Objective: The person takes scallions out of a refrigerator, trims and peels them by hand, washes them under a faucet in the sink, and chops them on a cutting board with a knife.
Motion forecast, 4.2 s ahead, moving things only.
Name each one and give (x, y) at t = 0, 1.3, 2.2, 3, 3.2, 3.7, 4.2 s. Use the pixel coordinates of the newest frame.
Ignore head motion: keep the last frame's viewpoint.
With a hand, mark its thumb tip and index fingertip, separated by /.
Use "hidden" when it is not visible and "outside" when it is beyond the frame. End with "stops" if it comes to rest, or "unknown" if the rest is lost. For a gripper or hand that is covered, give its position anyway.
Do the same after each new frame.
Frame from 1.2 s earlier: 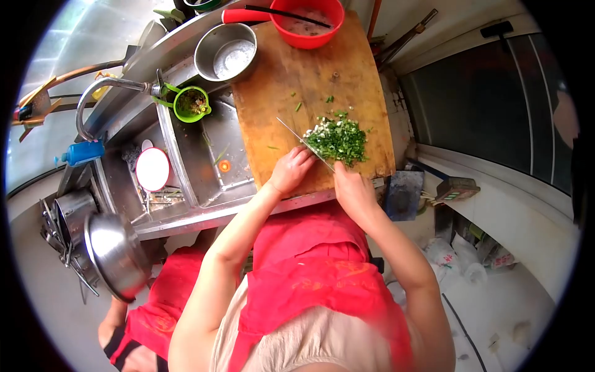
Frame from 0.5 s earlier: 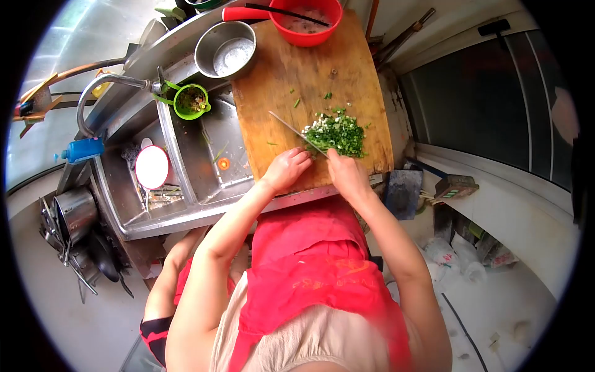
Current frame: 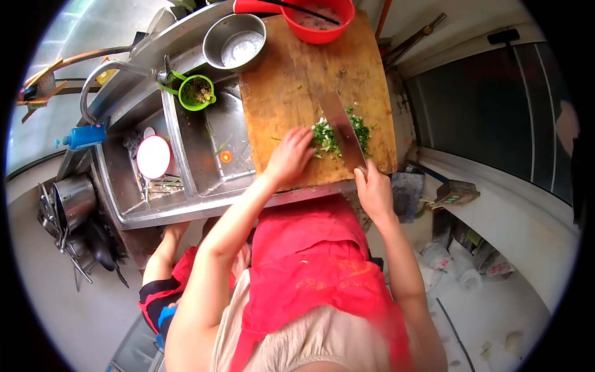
steel cleaver: (345, 136) (334, 139) (308, 138) (297, 140) (310, 149) (308, 157) (355, 111)
left hand: (308, 150)/(311, 131) (311, 162)/(311, 150) (304, 154)/(308, 148) (299, 161)/(303, 154) (296, 164)/(300, 156) (292, 168)/(296, 160) (295, 146)/(281, 127)
right hand: (358, 170)/(363, 170) (353, 175)/(358, 172) (333, 163)/(336, 161) (328, 164)/(328, 160) (337, 179)/(339, 176) (334, 184)/(337, 181) (378, 143)/(381, 144)

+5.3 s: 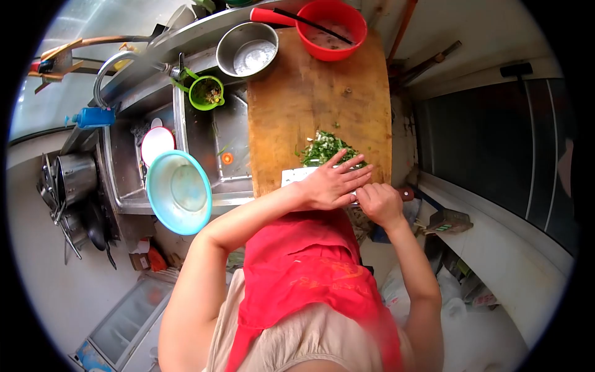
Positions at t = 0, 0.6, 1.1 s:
steel cleaver: (318, 180) (374, 134) (326, 122)
chopped scallions: (327, 151) (342, 161) (342, 161)
left hand: (354, 199)/(368, 174) (300, 185)/(305, 174) (296, 230)/(290, 229)
right hand: (363, 196)/(366, 199) (390, 172)/(398, 166) (358, 142)/(358, 136)

